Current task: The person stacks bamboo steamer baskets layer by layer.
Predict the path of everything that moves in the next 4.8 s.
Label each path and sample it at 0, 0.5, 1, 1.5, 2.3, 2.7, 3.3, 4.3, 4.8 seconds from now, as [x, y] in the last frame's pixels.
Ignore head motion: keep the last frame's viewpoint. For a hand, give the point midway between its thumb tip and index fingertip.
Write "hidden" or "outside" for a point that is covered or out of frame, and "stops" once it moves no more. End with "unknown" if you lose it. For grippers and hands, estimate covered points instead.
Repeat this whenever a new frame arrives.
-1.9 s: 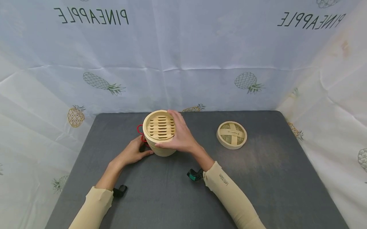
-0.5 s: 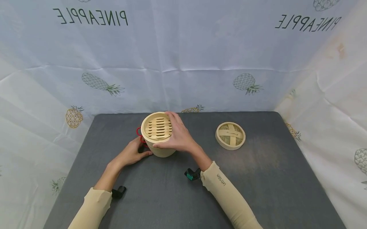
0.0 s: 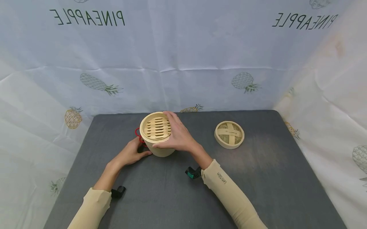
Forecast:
right hand: [157, 129] [161, 129] [171, 129] [183, 128] [206, 130] [217, 129] [227, 129] [233, 131] [232, 132]

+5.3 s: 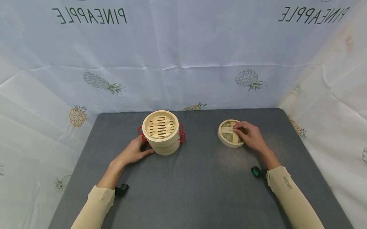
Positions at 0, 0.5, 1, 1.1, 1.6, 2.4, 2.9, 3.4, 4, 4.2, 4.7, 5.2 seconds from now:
woven bamboo steamer lid: [232, 132] [232, 132] [230, 131] [230, 130] [227, 129] [224, 127] [222, 126] [220, 124] [214, 123] [212, 123] [208, 122] [204, 122]
right hand: [235, 131] [235, 130] [234, 129] [234, 128] [233, 127] [230, 124] [229, 122] [226, 121] [220, 120] [218, 120] [215, 119] [211, 118]

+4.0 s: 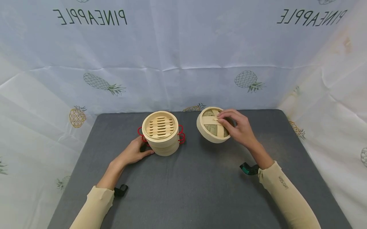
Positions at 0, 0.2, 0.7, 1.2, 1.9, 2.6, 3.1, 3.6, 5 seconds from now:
woven bamboo steamer lid: [214, 124] [212, 124] [208, 123] [204, 122] [198, 121] [194, 122] [191, 122] [189, 122] [176, 124]
right hand: [220, 121] [218, 120] [214, 119] [210, 119] [205, 118] [200, 119] [197, 119] [194, 118] [180, 120]

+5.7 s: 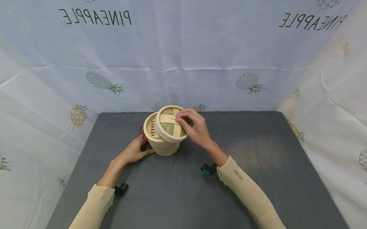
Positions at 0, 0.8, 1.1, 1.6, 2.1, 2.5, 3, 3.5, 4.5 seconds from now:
woven bamboo steamer lid: [172, 123] [167, 120] [165, 120] [164, 120] [162, 119] [160, 119] stops
right hand: [176, 119] [171, 117] [168, 117] [166, 117] [165, 115] [162, 115] [160, 117] stops

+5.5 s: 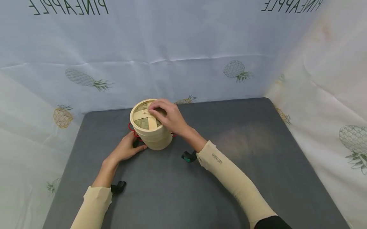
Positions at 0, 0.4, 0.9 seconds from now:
right hand: [147, 111] [148, 109] [155, 108]

